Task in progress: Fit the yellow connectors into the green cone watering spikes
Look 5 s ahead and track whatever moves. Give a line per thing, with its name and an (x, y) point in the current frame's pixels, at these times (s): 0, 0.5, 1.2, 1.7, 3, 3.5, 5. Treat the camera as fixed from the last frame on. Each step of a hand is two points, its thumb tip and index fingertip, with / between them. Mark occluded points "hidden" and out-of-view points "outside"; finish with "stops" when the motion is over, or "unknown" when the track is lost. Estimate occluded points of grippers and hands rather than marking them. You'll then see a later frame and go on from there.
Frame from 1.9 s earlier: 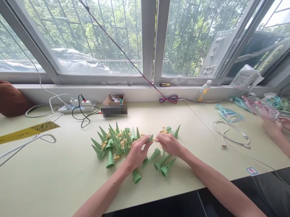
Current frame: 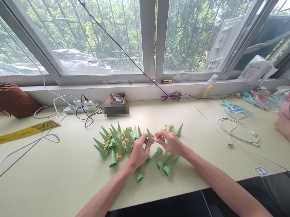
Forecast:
right hand: (157, 141)/(154, 137) (157, 140)/(155, 138) (159, 138)/(157, 139) (160, 137)/(158, 138) (159, 137)/(157, 137) (158, 137)/(158, 139) (160, 136)/(162, 142)

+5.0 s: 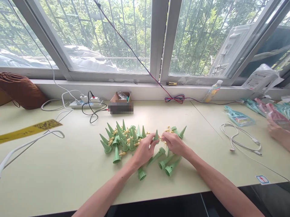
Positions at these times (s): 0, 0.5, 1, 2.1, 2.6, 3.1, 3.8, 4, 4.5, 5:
green cone watering spike: (156, 136) (156, 136) (153, 133) (156, 149) (150, 163) (150, 149) (145, 137) (145, 133) (144, 131) (144, 130)
yellow connector: (161, 138) (160, 137) (159, 137) (162, 147) (158, 163) (156, 150) (149, 139) (148, 135) (147, 134) hidden
green cone watering spike: (165, 162) (165, 162) (165, 162) (165, 162) (163, 156) (162, 159) (155, 148) (154, 144) stops
green cone watering spike: (172, 168) (172, 168) (172, 168) (172, 168) (168, 169) (166, 166) (158, 151) (156, 146) (155, 146) (155, 149)
green cone watering spike: (116, 154) (116, 154) (116, 154) (116, 154) (116, 154) (116, 154) (116, 143) (116, 140) (116, 138) (117, 138)
left hand: (157, 140)/(156, 144) (157, 140)/(158, 141) (156, 137)/(157, 136) (156, 153)/(160, 149) (152, 168)/(159, 165) (145, 150)/(150, 145) (145, 139)/(150, 136) (144, 135)/(148, 134) (144, 135)/(147, 134) (146, 132)/(147, 133)
right hand: (163, 137)/(165, 143) (162, 136)/(160, 140) (160, 140)/(158, 138) (159, 154)/(159, 146) (166, 180)/(157, 159) (162, 175)/(153, 154) (154, 158)/(147, 143) (153, 153)/(146, 139) stops

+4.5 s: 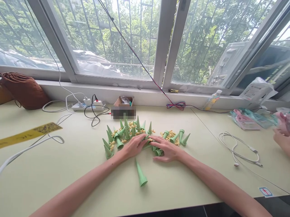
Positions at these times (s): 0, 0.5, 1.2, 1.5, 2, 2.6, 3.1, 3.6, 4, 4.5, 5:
green cone watering spike: (146, 137) (147, 135) (137, 130) (139, 128) (148, 135) (148, 136) (149, 140) (150, 142) (148, 139) (151, 142) (147, 136)
green cone watering spike: (141, 174) (141, 174) (142, 148) (144, 156) stops
green cone watering spike: (159, 153) (161, 155) (166, 154) stops
left hand: (147, 140)/(149, 139) (149, 138)/(149, 138) (141, 133)/(141, 135) (143, 135)/(143, 135) (148, 141)/(148, 143) (149, 143)/(151, 141) (150, 144)/(150, 146) (150, 145)/(153, 144) (148, 143)/(151, 140) (148, 144)/(154, 141) (149, 142)/(151, 138)
right hand: (155, 160)/(149, 145) (156, 161)/(149, 147) (145, 158)/(143, 160) (152, 143)/(150, 138) (156, 141)/(152, 143) (156, 140)/(153, 142) (157, 142)/(155, 145) (157, 143)/(159, 148) (155, 142)/(156, 145) (156, 142)/(157, 147) (153, 145)/(151, 141)

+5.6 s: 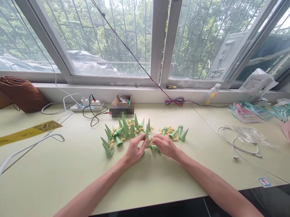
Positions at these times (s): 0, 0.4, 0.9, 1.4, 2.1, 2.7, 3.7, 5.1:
green cone watering spike: (147, 133) (150, 138) (149, 137) (148, 139) (147, 137) (143, 134) (141, 135) hidden
yellow connector: hidden hidden hidden hidden hidden (162, 133) (160, 135) (149, 141)
left hand: (148, 140)/(150, 140) (149, 142)/(153, 137) (147, 141)/(152, 135) (147, 141)/(152, 136) (147, 139)/(149, 136) (146, 137)/(147, 136) (144, 137)/(143, 130) (146, 141)/(147, 144)
right hand: (152, 142)/(151, 142) (153, 142)/(153, 144) (153, 140)/(153, 141) (153, 139)/(153, 141) (156, 136)/(154, 134) (161, 132)/(160, 133) (161, 134)/(161, 136) (152, 143)/(149, 143)

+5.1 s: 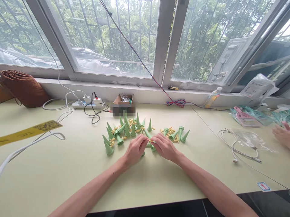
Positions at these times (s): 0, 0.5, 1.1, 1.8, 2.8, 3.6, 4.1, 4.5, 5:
left hand: (146, 140)/(147, 144) (146, 139)/(146, 143) (144, 135)/(141, 128) (145, 136)/(141, 142) (143, 136)/(138, 144) (145, 139)/(141, 145) stops

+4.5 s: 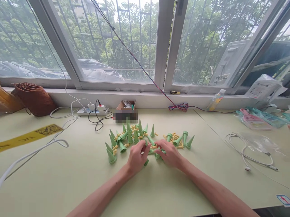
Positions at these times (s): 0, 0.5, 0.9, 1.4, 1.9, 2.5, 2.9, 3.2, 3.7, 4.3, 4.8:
green cone watering spike: (146, 144) (147, 144) (147, 145) (148, 145) (148, 145) (152, 147) stops
left hand: (149, 145)/(147, 151) (149, 145)/(146, 151) (149, 146)/(145, 153) (150, 147)/(145, 154) (149, 146)/(146, 152) (152, 149)/(155, 146) (151, 149)/(156, 146) (151, 149)/(156, 146) (152, 150)/(155, 149) stops
right hand: (155, 150)/(154, 147) (156, 150)/(155, 149) (156, 150)/(156, 152) (155, 150)/(157, 154) (156, 149)/(154, 150) (158, 147)/(159, 151) (157, 147)/(158, 150) (158, 147)/(156, 148) (158, 148)/(159, 152) (158, 148)/(157, 150) (158, 148)/(161, 153)

